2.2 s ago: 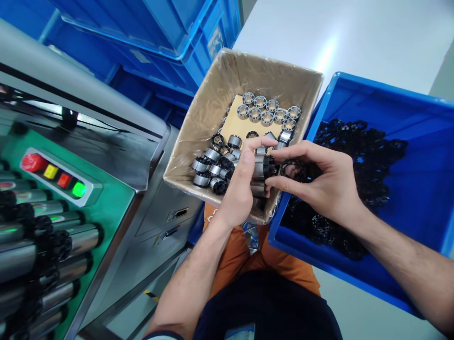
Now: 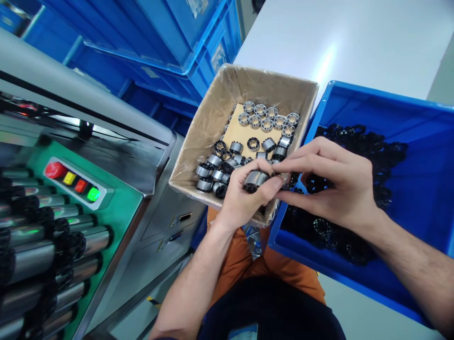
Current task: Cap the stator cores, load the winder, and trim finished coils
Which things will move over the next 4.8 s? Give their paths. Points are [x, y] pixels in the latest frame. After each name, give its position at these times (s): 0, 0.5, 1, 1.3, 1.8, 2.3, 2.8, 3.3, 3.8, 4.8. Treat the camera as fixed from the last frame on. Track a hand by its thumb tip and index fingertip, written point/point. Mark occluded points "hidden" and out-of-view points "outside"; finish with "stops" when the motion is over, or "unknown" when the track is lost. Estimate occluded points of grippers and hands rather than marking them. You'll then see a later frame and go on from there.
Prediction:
silver stator core: [255, 180] [261, 172] [260, 171] [261, 176] [263, 178] hidden hidden hidden hidden hidden
silver stator core: hidden hidden hidden hidden hidden [240, 194] [254, 183] [265, 169] [263, 172] [261, 176]
black plastic end cap: [289, 179] [275, 171] [273, 173] [272, 175] [272, 179] hidden hidden hidden hidden hidden
black plastic end cap: hidden hidden hidden hidden hidden [295, 176] [286, 167] [281, 171] [273, 174] [257, 183]
left hand: [282, 173]/[271, 180] [255, 155]/[276, 159] [268, 165]/[279, 154] [260, 158]/[279, 156] [270, 166]/[281, 159] [280, 189]/[264, 175] [286, 162]/[264, 165] [259, 143]/[275, 166] [267, 146]/[282, 159] [261, 143]/[268, 169]
right hand: [270, 191]/[269, 173] [268, 190]/[273, 161] [263, 194]/[272, 169] [264, 194]/[274, 171] [263, 194]/[271, 171] [290, 172]/[287, 148] [280, 169]/[280, 159] [282, 165]/[277, 154] [278, 169]/[272, 174] [310, 153]/[294, 151]

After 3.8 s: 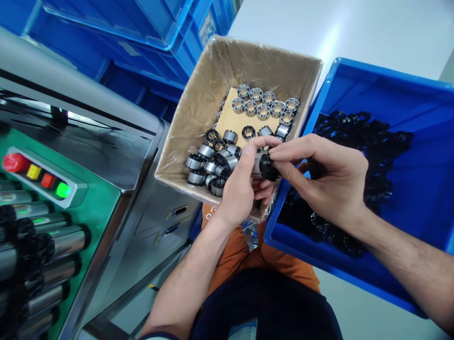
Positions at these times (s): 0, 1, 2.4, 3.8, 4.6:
silver stator core: [244, 92] [244, 92] [244, 92] [232, 72] [253, 163]
silver stator core: [238, 106] [238, 106] [238, 106] [232, 88] hidden
black plastic end cap: [269, 166] [251, 176] hidden hidden hidden
black plastic end cap: hidden [319, 159] [276, 166] hidden hidden
left hand: [262, 133]/[279, 149] [255, 129]/[264, 160] [267, 142]/[284, 156] [245, 103]/[237, 80] [240, 130]/[271, 151]
right hand: [275, 161]/[268, 166] [314, 142]/[294, 139] [277, 162]/[273, 171] [319, 222]/[294, 216] [267, 178]/[274, 142]

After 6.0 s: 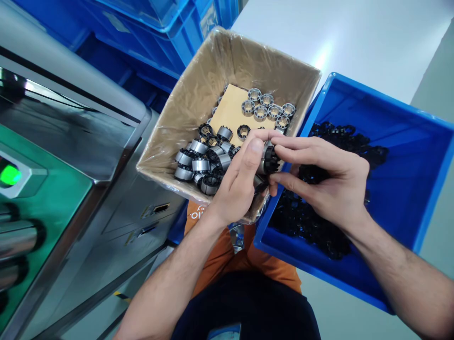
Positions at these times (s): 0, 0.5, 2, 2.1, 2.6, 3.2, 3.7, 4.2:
silver stator core: [263, 158] hidden [268, 160] [269, 161] [271, 170] hidden hidden hidden
black plastic end cap: [312, 174] [312, 166] [278, 161] [278, 162] [279, 172] hidden hidden hidden
right hand: [270, 178]/[274, 153] [270, 180]/[284, 136] [271, 187]/[279, 155] [270, 188]/[279, 161] [264, 197]/[277, 176] [297, 214]/[293, 193] [301, 193]/[302, 192] [272, 201]/[301, 176]

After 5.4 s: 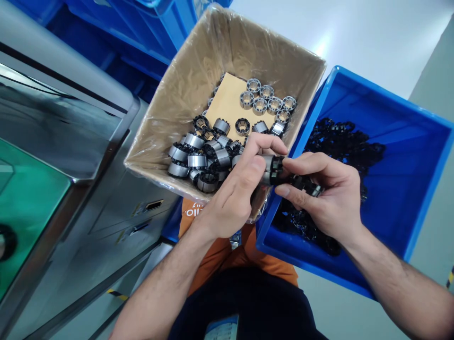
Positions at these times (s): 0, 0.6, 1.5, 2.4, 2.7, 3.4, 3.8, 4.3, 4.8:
silver stator core: [265, 169] [266, 172] [252, 176] [269, 168] [238, 146] hidden hidden hidden hidden
silver stator core: [253, 87] [253, 87] [253, 87] [253, 87] [253, 87] [251, 89] [269, 106] [259, 151] [265, 156]
silver stator core: [247, 100] [247, 100] [247, 100] [247, 100] [247, 100] [258, 117] [269, 135] [258, 186] [259, 185]
black plastic end cap: [306, 187] [308, 193] [288, 170] [282, 170] hidden hidden hidden hidden hidden
left hand: [265, 155]/[285, 156] [264, 159]/[290, 150] [298, 185]/[282, 173] [282, 160]/[291, 162] [249, 149]/[244, 140] [252, 115]/[252, 97] [278, 105]/[275, 109] [291, 139]/[269, 147] [285, 140]/[278, 146]
right hand: [267, 189]/[279, 171] [267, 195]/[279, 175] [289, 178]/[300, 168] [265, 193]/[285, 176] [314, 174]/[311, 166] [306, 191]/[301, 161] [310, 181]/[305, 171] [302, 182]/[303, 162] [292, 171]/[293, 168]

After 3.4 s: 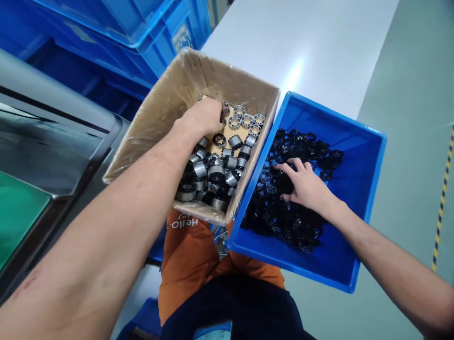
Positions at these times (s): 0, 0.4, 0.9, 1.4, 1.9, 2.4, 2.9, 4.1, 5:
silver stator core: [224, 109] [225, 126] [222, 162] [230, 165] [213, 171] [211, 180] [206, 175] [221, 175] [218, 171]
silver stator core: [220, 137] [226, 149] [222, 191] [225, 190] hidden hidden hidden hidden hidden
black plastic end cap: hidden hidden hidden hidden [242, 165] [240, 171] [228, 182] [230, 175] hidden
black plastic end cap: hidden hidden hidden hidden hidden [257, 183] [254, 193] [249, 191] [244, 176]
left hand: [227, 130]/[226, 114] [232, 126]/[232, 128] [241, 152]/[233, 158] [240, 152]/[242, 156] [237, 163]/[235, 169] [245, 184]/[234, 177] [235, 179]/[228, 171] [219, 167]/[241, 162] [220, 162]/[237, 164]
right hand: [282, 195]/[275, 167] [283, 185]/[279, 176] [276, 186]/[276, 169] [266, 177]/[268, 175] [228, 174]/[246, 149] [247, 177]/[251, 166] [234, 197]/[226, 174] [226, 199]/[232, 174] [238, 172]/[241, 162]

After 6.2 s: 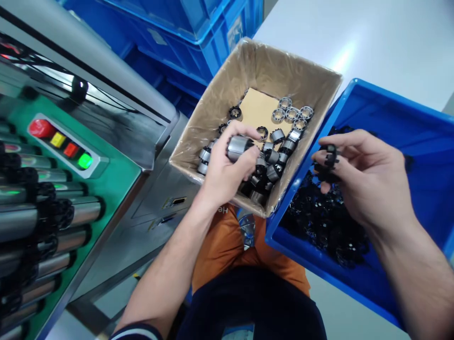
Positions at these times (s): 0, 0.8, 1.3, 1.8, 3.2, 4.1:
silver stator core: hidden [275, 158] [287, 169] [293, 173] [288, 167] [278, 165]
black plastic end cap: [327, 161] [314, 170] [300, 169] [302, 174] [299, 169] [291, 162]
black plastic end cap: hidden hidden hidden hidden [328, 182] [347, 177]
left hand: [266, 148]/[259, 142] [269, 117]/[291, 154] [297, 153]/[307, 144] [302, 155]/[311, 150] [293, 147]/[303, 157] [303, 160]/[300, 157]
right hand: [308, 158]/[322, 144] [301, 168]/[312, 158] [296, 161]/[302, 162] [298, 165]/[306, 167] [302, 162]/[304, 159] [319, 153]/[318, 147]

